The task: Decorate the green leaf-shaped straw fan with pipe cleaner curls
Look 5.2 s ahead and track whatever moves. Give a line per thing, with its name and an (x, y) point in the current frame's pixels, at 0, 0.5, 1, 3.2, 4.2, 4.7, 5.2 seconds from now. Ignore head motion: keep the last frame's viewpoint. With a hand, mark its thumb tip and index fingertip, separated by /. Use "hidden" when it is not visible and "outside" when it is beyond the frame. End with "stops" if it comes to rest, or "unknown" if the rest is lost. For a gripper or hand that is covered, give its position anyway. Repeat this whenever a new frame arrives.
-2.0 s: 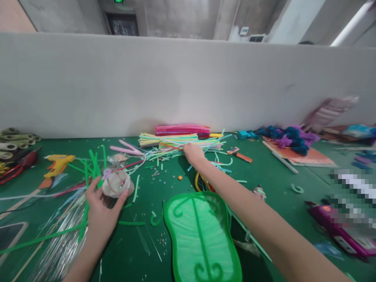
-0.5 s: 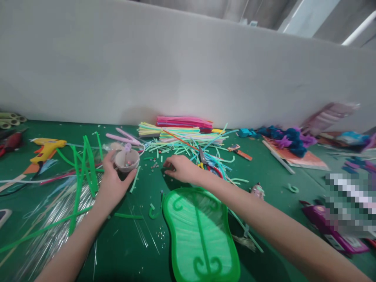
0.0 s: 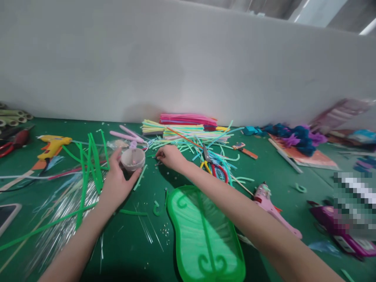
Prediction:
left hand: (141, 169)/(122, 149) (129, 171)/(112, 146) (121, 174)/(106, 147) (118, 169)/(102, 152) (131, 223)/(129, 210) outside/(212, 274) outside/(213, 273)
right hand: (159, 157)/(156, 157) (165, 160)/(164, 160) (188, 192)/(189, 192) outside/(225, 281) outside outside (226, 281)/(220, 280)

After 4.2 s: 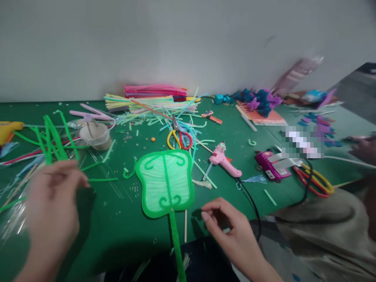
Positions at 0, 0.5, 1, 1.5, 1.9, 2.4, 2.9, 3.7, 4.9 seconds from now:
left hand: (87, 181)/(87, 172) (161, 215)/(165, 205) (163, 215)/(168, 205) (157, 214)/(156, 200) (154, 214)/(156, 202) (148, 199)/(149, 187) (161, 162)/(156, 155) (160, 154)/(162, 149) (162, 149)/(160, 154)
right hand: (203, 213)/(201, 214) (177, 215)/(174, 213) (175, 207)/(171, 208) (174, 207)/(171, 207) (175, 208)/(172, 205) (175, 204)/(171, 204) (166, 154)/(164, 153) (164, 146)/(162, 146) (170, 158)/(166, 153)

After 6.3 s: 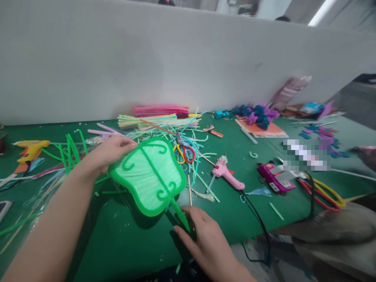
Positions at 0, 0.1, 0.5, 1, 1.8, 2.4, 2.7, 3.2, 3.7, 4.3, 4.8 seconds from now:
green leaf-shaped fan: (151, 175) (149, 169) (159, 125) (140, 96) (111, 65) (101, 65) (92, 61) (83, 61) (75, 67) (130, 114) (148, 141)
small gold bead: hidden hidden (169, 148) (149, 120) (138, 109) (138, 109) (138, 108) (139, 108) (131, 109) hidden hidden
right hand: (180, 227)/(179, 213) (182, 212)/(178, 212) (173, 169)/(167, 174) (163, 161)/(146, 173) (165, 181)/(154, 181) (174, 170)/(171, 170) (174, 170)/(171, 173) (177, 168)/(174, 173) (176, 170)/(175, 167) (196, 176)/(196, 156) (200, 138)/(189, 138)

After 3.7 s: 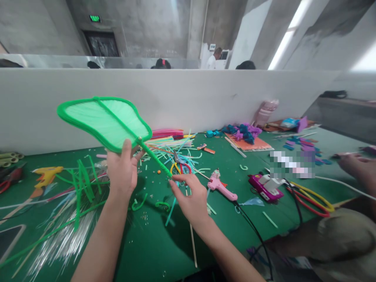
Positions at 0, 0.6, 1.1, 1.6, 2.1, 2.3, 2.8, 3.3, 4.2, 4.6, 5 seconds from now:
green leaf-shaped fan: (110, 121) (140, 144) (152, 161) (166, 170) (159, 177) (158, 198) (146, 204) (157, 216) (141, 225) (138, 215) (155, 205)
pink hot glue gun: (219, 186) (219, 186) (219, 186) (219, 186) (219, 186) (219, 186) (219, 186) (219, 186) (219, 185) (259, 157) (262, 137)
thin wooden stick: (203, 175) (203, 175) (203, 175) (203, 175) (203, 175) (203, 175) (203, 175) (203, 175) (203, 175) (212, 171) (209, 148)
small gold bead: (140, 140) hidden hidden hidden hidden hidden (137, 198) (141, 210) hidden hidden hidden
left hand: (133, 138)/(125, 130) (140, 149)/(143, 147) (151, 162)/(159, 157) (148, 181)/(150, 174) (164, 141)/(158, 133) (167, 147)/(155, 138) (131, 134)/(139, 140) (121, 141)/(125, 137) (118, 135)/(131, 130) (116, 131)/(132, 127) (119, 134)/(133, 130)
right hand: (173, 182)/(172, 180) (184, 182)/(182, 168) (180, 157)/(174, 157) (166, 134)/(165, 138) (154, 122)/(154, 125) (152, 111)/(147, 110) (128, 119)/(127, 117) (228, 178)/(227, 177) (224, 191)/(222, 185) (247, 162)/(237, 168) (231, 146)/(232, 150)

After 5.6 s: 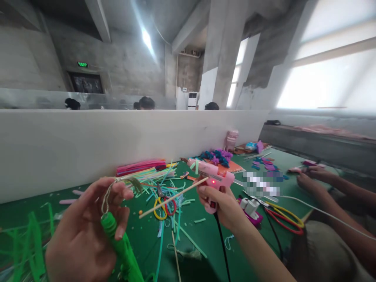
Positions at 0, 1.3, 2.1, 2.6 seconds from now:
green leaf-shaped fan: (129, 266) (130, 277) (130, 279) (130, 281)
pink hot glue gun: (214, 177) (198, 181) (202, 179) hidden
thin wooden stick: (174, 197) hidden (192, 201) (183, 212)
left hand: (92, 193)/(107, 185) (96, 188)/(110, 184) stops
right hand: (198, 185)/(196, 185) (189, 186)/(188, 180) (195, 182)/(200, 189) unknown

